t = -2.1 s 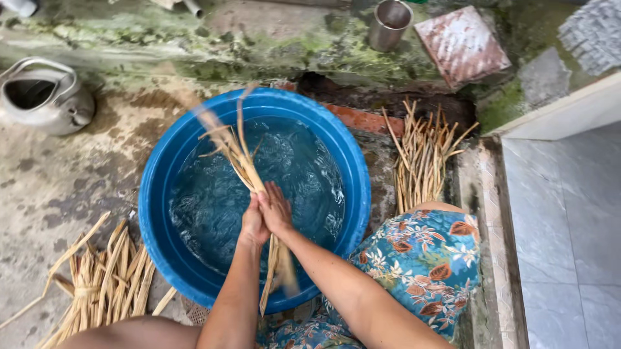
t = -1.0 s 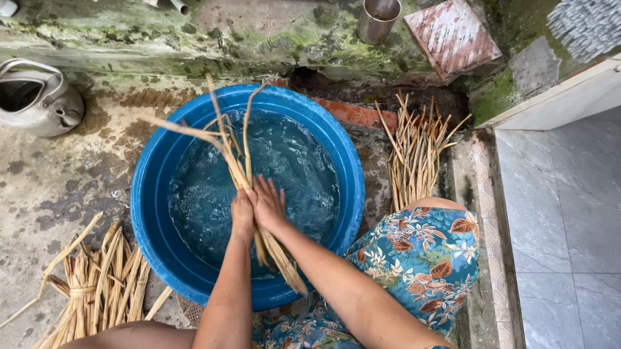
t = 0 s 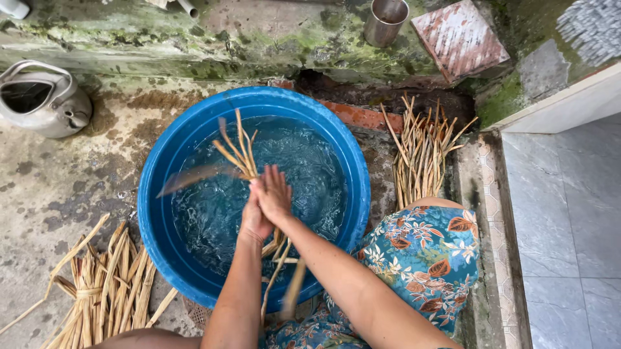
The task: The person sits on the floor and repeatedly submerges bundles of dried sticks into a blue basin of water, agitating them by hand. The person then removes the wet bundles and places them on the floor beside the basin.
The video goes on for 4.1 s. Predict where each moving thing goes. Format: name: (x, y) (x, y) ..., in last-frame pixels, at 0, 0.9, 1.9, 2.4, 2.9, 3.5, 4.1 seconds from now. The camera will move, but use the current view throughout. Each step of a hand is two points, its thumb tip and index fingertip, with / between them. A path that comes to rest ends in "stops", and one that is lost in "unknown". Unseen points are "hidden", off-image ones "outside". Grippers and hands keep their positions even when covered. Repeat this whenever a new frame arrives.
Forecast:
bundle of dried plant stalks: (262, 199) (279, 204) (260, 208) (277, 212) (287, 233) (277, 240) (268, 186)
left hand: (250, 184)/(267, 175) (286, 202)/(278, 199) (239, 176)/(256, 165) (258, 173)/(274, 169) (297, 182)/(306, 200) (299, 187)/(300, 202) (250, 190)/(261, 195)
right hand: (250, 179)/(266, 163) (269, 178)/(272, 171) (239, 184)/(245, 162) (256, 171)/(261, 156) (300, 143)/(291, 144) (324, 142)/(314, 148) (266, 186)/(265, 189)

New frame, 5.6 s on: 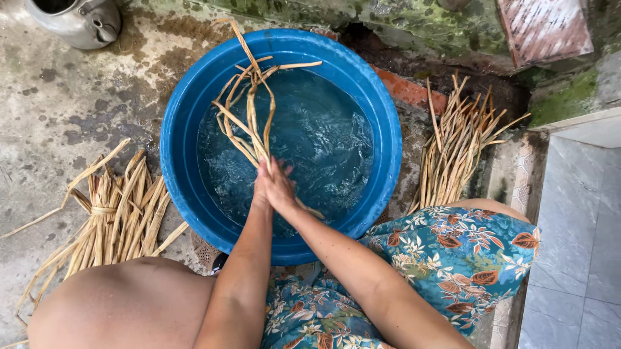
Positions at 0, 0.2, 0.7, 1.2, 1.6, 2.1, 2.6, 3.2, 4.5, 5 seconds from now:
bundle of dried plant stalks: (254, 136) (278, 122) (280, 124) (279, 131) (268, 132) (266, 131) (281, 137) (278, 144) (268, 119) (260, 110)
left hand: (269, 150)/(286, 149) (289, 145)/(303, 147) (291, 153)/(298, 154) (280, 163)/(281, 165) (267, 159)/(283, 163) (264, 147)/(279, 149) (288, 185)/(290, 189) (289, 166)/(281, 166) (269, 151)/(279, 146) (262, 152)/(278, 152)
right hand: (262, 158)/(268, 149) (298, 142)/(297, 142) (306, 148)/(298, 152) (296, 166)/(294, 171) (261, 175)/(265, 174) (270, 169)/(269, 161) (304, 161)/(303, 157) (286, 199)/(284, 188) (269, 162)/(271, 162) (267, 166)/(268, 165)

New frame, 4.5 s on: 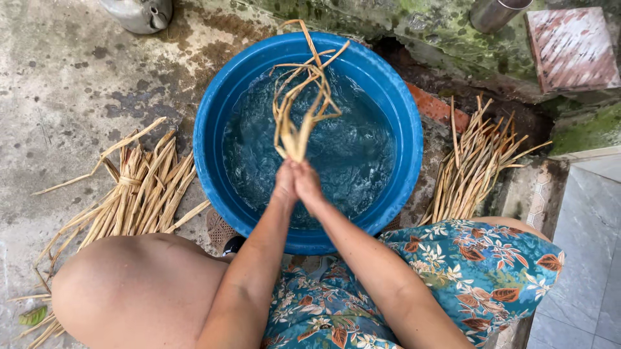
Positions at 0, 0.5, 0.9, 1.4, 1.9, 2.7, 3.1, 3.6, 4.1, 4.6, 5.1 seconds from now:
bundle of dried plant stalks: (296, 116) (290, 107) (304, 131) (300, 136) (306, 122) (295, 140) (316, 144) (287, 152) (294, 147) (328, 169) (295, 169)
left hand: (293, 147)/(303, 144) (286, 146)/(301, 149) (308, 169)/(311, 174) (304, 177)/(305, 186) (308, 152)/(325, 155) (310, 179)/(309, 181) (325, 203)/(323, 199) (287, 138)/(307, 141) (290, 144)/(310, 143) (338, 190)/(330, 187) (293, 139)/(310, 143)
right hand: (292, 157)/(293, 158) (289, 161)/(290, 161) (322, 167)/(322, 164) (317, 174)/(318, 178) (320, 154)/(318, 149) (290, 200)/(289, 199) (309, 158)/(327, 151) (284, 151)/(297, 139) (295, 153)/(298, 138) (319, 152)/(318, 152) (291, 145)/(299, 142)

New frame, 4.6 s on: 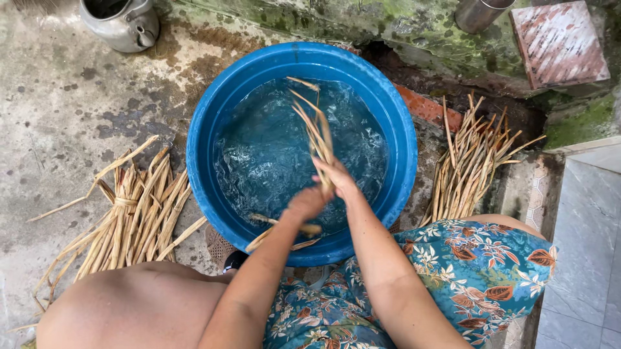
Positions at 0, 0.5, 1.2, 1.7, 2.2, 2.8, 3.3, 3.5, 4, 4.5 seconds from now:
bundle of dried plant stalks: (323, 174) (289, 177) (310, 184) (318, 211) (307, 137) (297, 148) (301, 154) (298, 149) (305, 151) (295, 153)
left hand: (334, 195)/(326, 192) (286, 147)/(303, 150) (316, 160)/(324, 163) (340, 197)/(336, 204) (281, 99)/(269, 96) (304, 175)/(304, 173) (312, 193)/(315, 194) (308, 177)/(311, 182) (318, 186)/(320, 189) (302, 176)/(303, 175)
right hand: (313, 158)/(312, 158) (283, 153)/(292, 149) (320, 147)/(315, 151) (324, 169)/(321, 171) (367, 124)/(355, 122) (307, 175)/(306, 169) (312, 186)/(311, 185) (311, 181)/(308, 174) (316, 172)/(314, 171) (311, 197)/(309, 197)

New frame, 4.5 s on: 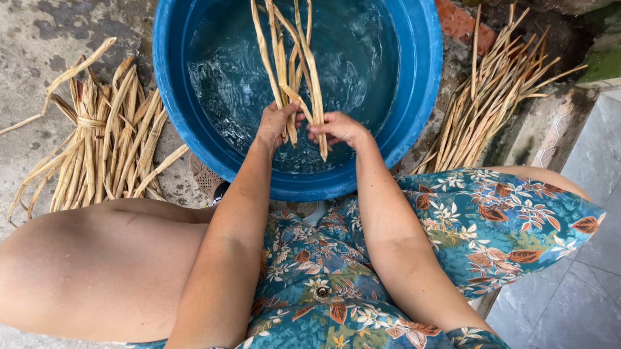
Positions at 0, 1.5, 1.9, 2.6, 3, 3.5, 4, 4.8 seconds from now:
bundle of dried plant stalks: (291, 68) (288, 73) (272, 51) (278, 46) (271, 53) (323, 71) (289, 51) (249, 5)
left hand: (299, 99)/(300, 98) (311, 130)/(311, 133) (304, 115)/(307, 117) (309, 133)/(307, 133) (310, 124)/(308, 128) (326, 141)/(315, 157) (264, 90)/(262, 118) (228, 80)/(238, 106)
right hand: (309, 124)/(306, 124) (300, 145)/(303, 141) (303, 115)/(301, 116) (309, 105)/(308, 104) (294, 103)/(299, 101) (326, 58)/(322, 66) (302, 53)/(286, 63) (340, 44)/(312, 57)

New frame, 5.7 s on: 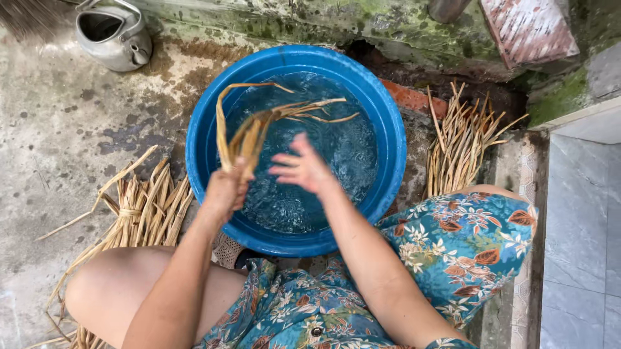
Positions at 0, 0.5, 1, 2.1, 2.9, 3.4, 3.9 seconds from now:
bundle of dried plant stalks: (262, 118) (333, 177) (266, 128) (292, 134) (306, 138) (272, 151) (337, 121)
left hand: (242, 165)/(249, 185) (308, 223)/(299, 242) (278, 195)/(280, 201) (284, 203)/(277, 210) (298, 190)/(297, 192) (278, 148)/(281, 152) (249, 125)/(259, 126)
right hand: (304, 136)/(295, 142) (339, 137)/(336, 143) (260, 166)/(261, 157) (315, 167)/(315, 167) (319, 177)/(317, 180) (290, 208)/(296, 206) (436, 154)/(440, 151)

